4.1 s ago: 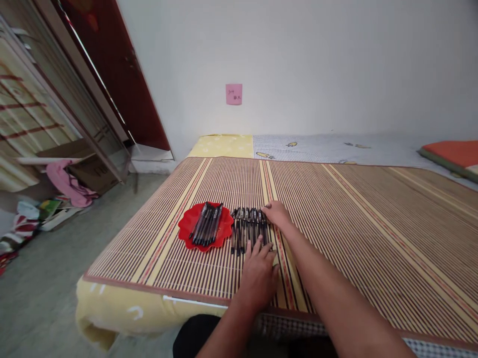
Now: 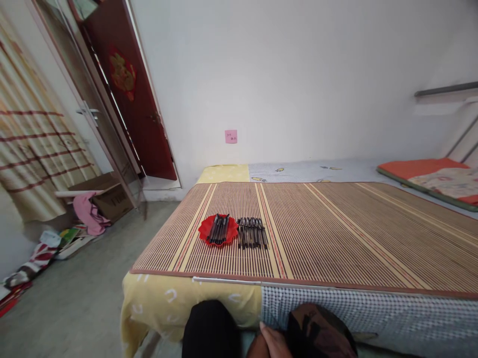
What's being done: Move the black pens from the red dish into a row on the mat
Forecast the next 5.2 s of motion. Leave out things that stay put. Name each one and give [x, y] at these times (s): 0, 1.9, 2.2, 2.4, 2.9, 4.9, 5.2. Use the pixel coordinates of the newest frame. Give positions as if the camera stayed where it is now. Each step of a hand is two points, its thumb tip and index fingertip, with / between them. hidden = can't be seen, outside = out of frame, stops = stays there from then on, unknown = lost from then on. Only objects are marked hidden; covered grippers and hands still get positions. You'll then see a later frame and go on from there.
black gel pen: hidden hidden hidden hidden hidden [263, 310] [275, 331]

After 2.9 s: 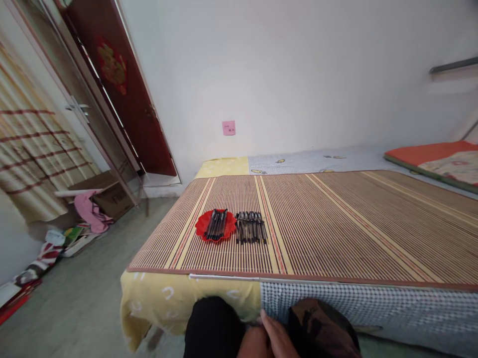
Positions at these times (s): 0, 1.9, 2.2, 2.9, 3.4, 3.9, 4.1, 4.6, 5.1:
black gel pen: hidden [261, 307] [273, 329] [270, 324] [264, 339] stops
left hand: [278, 337]/[278, 337] [263, 322]/[262, 322] unknown
right hand: [264, 348]/[258, 323] [270, 304]/[263, 314] [266, 308]/[263, 310] [273, 302]/[272, 315] [263, 311]/[268, 322] [262, 313]/[266, 322] [263, 312]/[264, 321] [264, 309]/[266, 320] [264, 309]/[265, 319]

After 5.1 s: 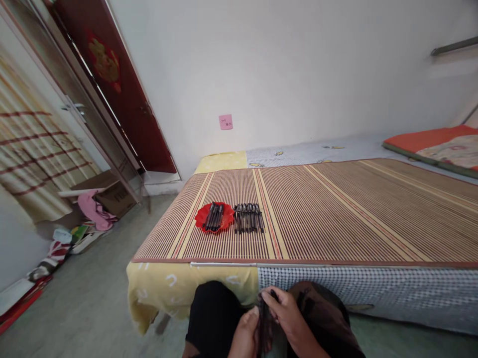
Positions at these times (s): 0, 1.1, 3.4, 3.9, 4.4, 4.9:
black gel pen: [261, 320] [265, 318] [274, 262] stops
left hand: [260, 307]/[269, 318] [265, 311]/[269, 322] [275, 258]/[283, 257] [275, 258]/[282, 258] [275, 260]/[282, 260] [275, 262]/[282, 262]

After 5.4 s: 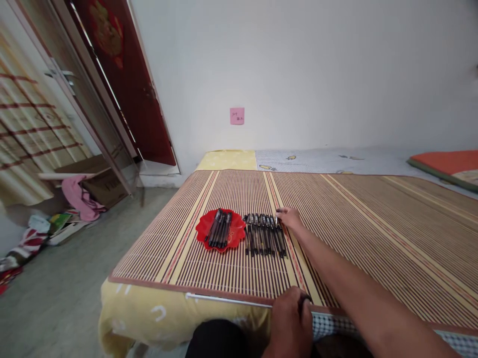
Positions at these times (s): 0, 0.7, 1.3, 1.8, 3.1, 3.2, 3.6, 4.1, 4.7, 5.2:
left hand: [302, 305]/[309, 310] [302, 303]/[311, 308] [303, 304]/[311, 307] [304, 304]/[311, 308] [305, 306]/[312, 309] [304, 305]/[312, 310] outside outside/[294, 352] [226, 286]/[227, 289] [214, 227]/[210, 228]
right hand: [274, 213]/[274, 210] [285, 220]/[280, 219] [284, 224]/[278, 222] [281, 223]/[275, 220] unknown

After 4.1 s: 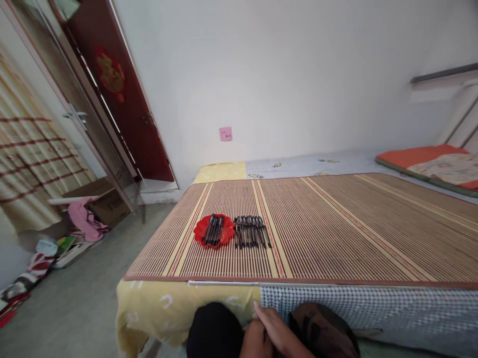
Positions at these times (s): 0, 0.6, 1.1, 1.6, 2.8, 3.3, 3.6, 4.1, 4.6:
black gel pen: hidden [209, 229] [211, 225] [216, 220] [267, 310] [255, 322] [254, 322] [257, 325] [258, 325]
left hand: [274, 332]/[278, 323] [218, 269]/[220, 273] [209, 229]/[207, 231] [217, 233]/[216, 237] [264, 326]/[262, 339] [257, 322]/[254, 328] [256, 322]/[251, 331] [257, 320]/[258, 328] [259, 323]/[255, 329]
right hand: [254, 300]/[250, 320] [247, 317]/[252, 330] [248, 325]/[250, 325] unknown

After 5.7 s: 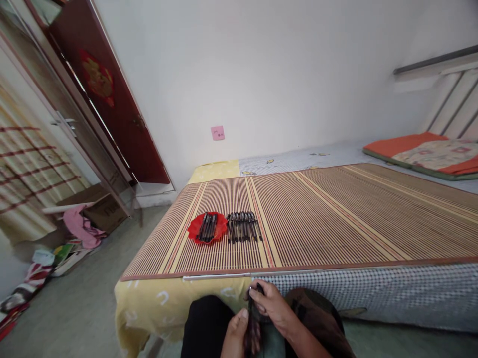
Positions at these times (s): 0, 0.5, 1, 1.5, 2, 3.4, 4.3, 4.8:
black gel pen: [250, 312] [250, 312] [260, 315] [247, 297] [248, 299] hidden hidden hidden
black pen refill: hidden hidden [275, 276] [268, 289] [264, 294] [266, 232] stops
left hand: [247, 308]/[255, 322] [247, 308]/[254, 322] [258, 312]/[259, 328] [259, 298]/[258, 306] [259, 302]/[259, 312] [299, 293]/[300, 290] [296, 294]/[296, 290] [298, 298]/[296, 291]
right hand: [248, 288]/[249, 295] [249, 286]/[250, 293] [281, 255]/[282, 258] [274, 265]/[275, 267] [270, 271]/[266, 271] [260, 217]/[262, 218] [258, 219]/[262, 219] [264, 214]/[265, 217]

